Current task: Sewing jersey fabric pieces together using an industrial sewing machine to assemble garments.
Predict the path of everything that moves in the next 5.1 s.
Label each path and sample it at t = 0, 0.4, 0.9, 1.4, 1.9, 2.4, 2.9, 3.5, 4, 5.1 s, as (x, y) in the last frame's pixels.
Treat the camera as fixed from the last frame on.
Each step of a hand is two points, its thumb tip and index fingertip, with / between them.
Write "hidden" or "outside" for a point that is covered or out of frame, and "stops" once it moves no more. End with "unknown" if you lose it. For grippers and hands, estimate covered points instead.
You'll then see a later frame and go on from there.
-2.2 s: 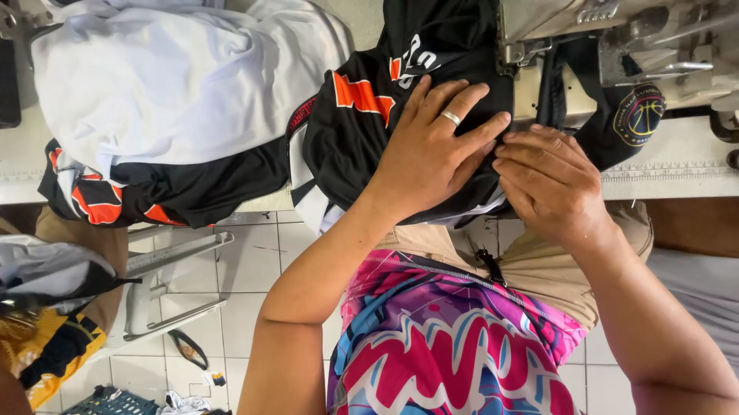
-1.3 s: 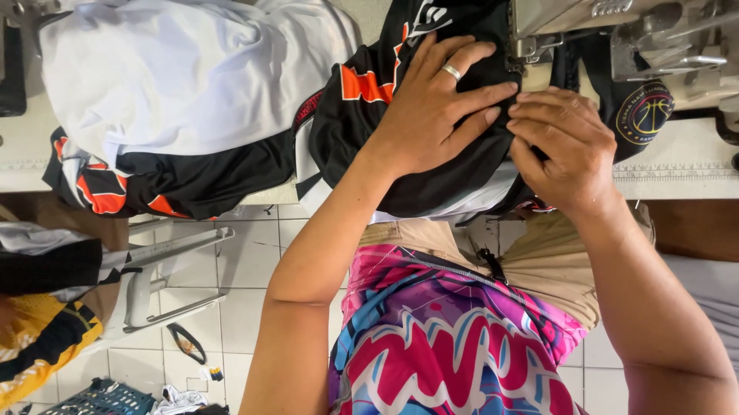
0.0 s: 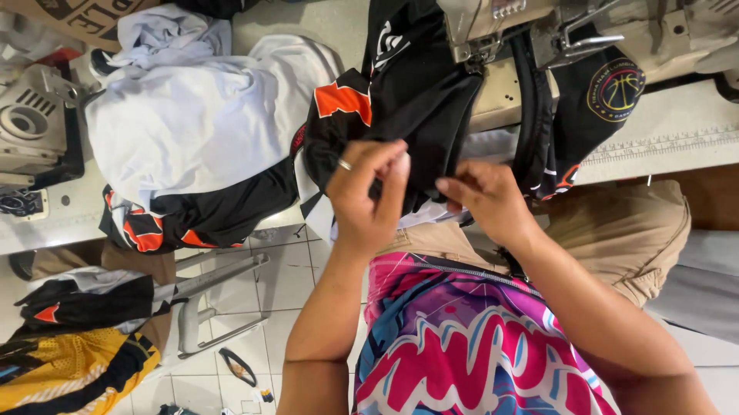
black, white and orange jersey: (416, 127) (409, 135) (388, 141) (387, 131) (392, 122) (398, 123) (398, 121) (396, 120) (397, 140) (457, 116)
left hand: (406, 159)/(406, 145) (470, 203)/(454, 194) (443, 215)/(439, 213) (498, 146)/(477, 122) (470, 154)/(480, 141) (473, 170)/(484, 131) (477, 184)/(482, 121) (468, 163)/(474, 100) (448, 159)/(461, 92) (471, 132)/(463, 128)
right hand: (442, 182)/(445, 190) (450, 224)/(451, 224) (463, 190)/(450, 185) (460, 197)/(462, 204) (475, 205)/(475, 207) (478, 193)/(478, 195) (479, 175)/(476, 177) (478, 147)/(474, 150) (466, 145)/(457, 139) (479, 143)/(477, 129)

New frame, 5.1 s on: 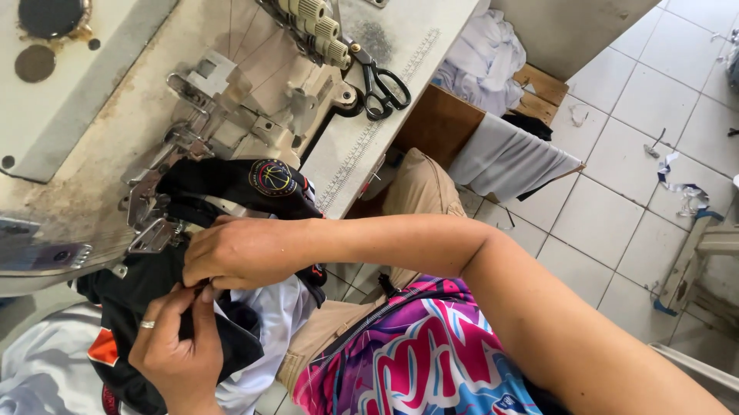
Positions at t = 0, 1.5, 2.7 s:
black, white and orange jersey: (173, 294) (130, 328) (135, 338)
left hand: (202, 287)/(193, 290) (231, 304)/(186, 278) (153, 285)/(157, 268)
right hand: (208, 293)/(196, 288) (203, 296)/(208, 295) (186, 266)/(190, 269)

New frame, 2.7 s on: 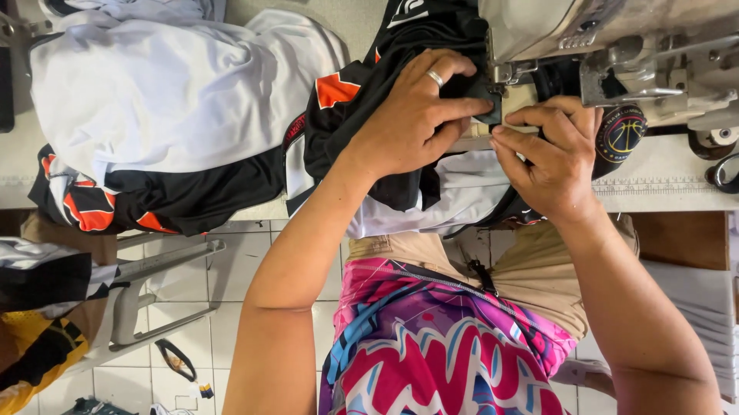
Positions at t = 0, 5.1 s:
black, white and orange jersey: (398, 133) (383, 157)
black-handled scissors: (725, 173) (695, 260)
left hand: (471, 116)/(489, 107) (400, 116)/(402, 107)
right hand: (494, 129)/(496, 136) (691, 341)/(665, 326)

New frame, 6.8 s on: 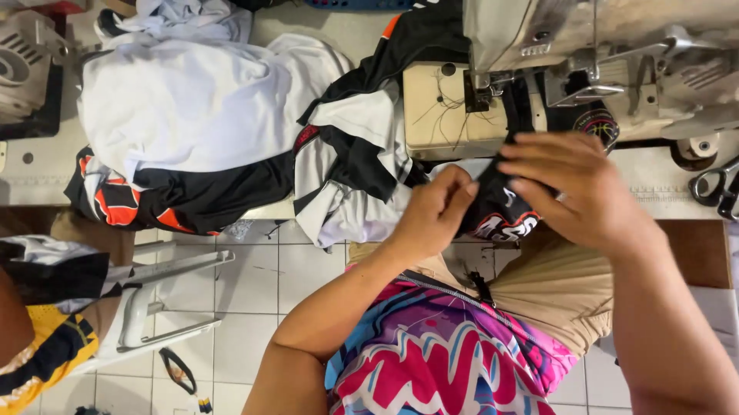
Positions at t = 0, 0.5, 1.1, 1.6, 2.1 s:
black, white and orange jersey: (393, 167) (430, 154) (414, 137) (425, 125) (402, 104)
left hand: (474, 186)/(470, 197) (437, 93)/(420, 98) (456, 94)/(461, 74) (390, 20)/(396, 23) outside
right hand: (519, 185)/(510, 168) (513, 119)/(518, 86) (507, 149)/(503, 128) (501, 161)/(505, 108) (495, 171)/(506, 112)

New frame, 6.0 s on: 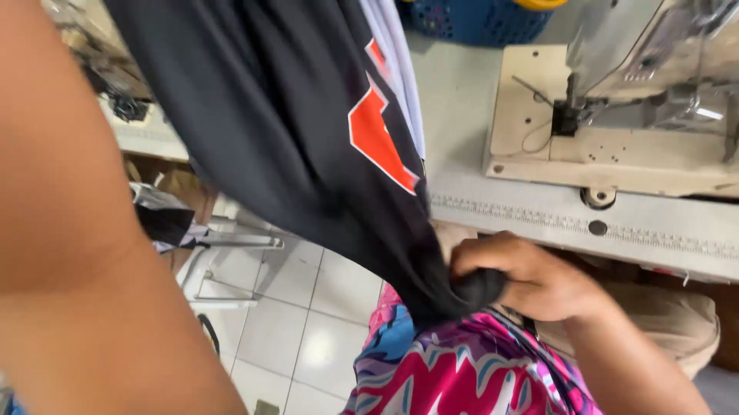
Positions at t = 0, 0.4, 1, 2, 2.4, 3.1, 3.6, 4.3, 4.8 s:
black, white and orange jersey: (312, 138) (414, 156) (399, 132) (396, 116) (422, 107) (428, 134) (440, 146) (431, 148) (428, 146)
right hand: (462, 276)/(452, 280) (510, 181)/(505, 191) (443, 157)/(468, 122) (409, 160)/(407, 164) (497, 164)/(490, 180) (475, 154)/(479, 156) (494, 252)/(506, 204) (552, 219)/(544, 207) (535, 219)/(553, 207)

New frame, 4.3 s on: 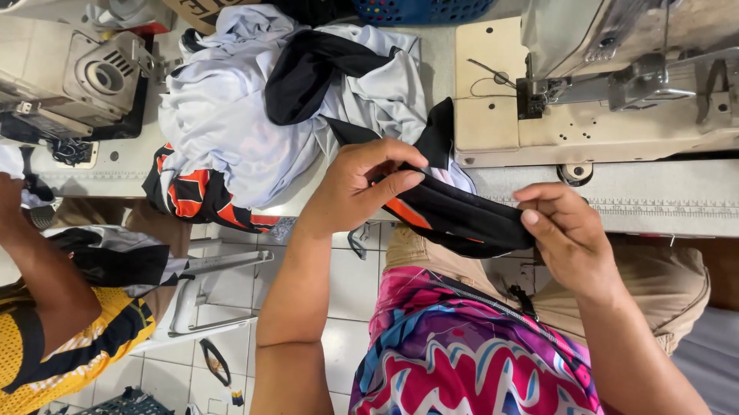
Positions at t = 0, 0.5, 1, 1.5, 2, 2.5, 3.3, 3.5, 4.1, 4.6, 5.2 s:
black, white and orange jersey: (387, 161) (385, 157) (402, 156) (412, 157) (410, 148) (408, 144) (409, 143) (408, 143) (408, 144) (412, 143) (414, 140)
left hand: (418, 177)/(422, 171) (430, 182)/(432, 170) (487, 126)/(485, 123) (521, 137)/(525, 134) (535, 153)/(538, 128) (528, 147)/(531, 121) (531, 142)/(533, 117) (530, 142)/(532, 117) (534, 142)/(535, 121) (539, 142)/(540, 117) (530, 138)/(540, 121)
right hand: (526, 214)/(516, 202) (509, 214)/(526, 200) (521, 210)/(518, 220) (525, 222)/(521, 234) (561, 175)/(552, 167) (568, 144)/(543, 119) (530, 179)/(529, 167) (527, 174)/(520, 167) (527, 169)/(524, 173) (534, 165)/(531, 169) (538, 192)/(529, 179)

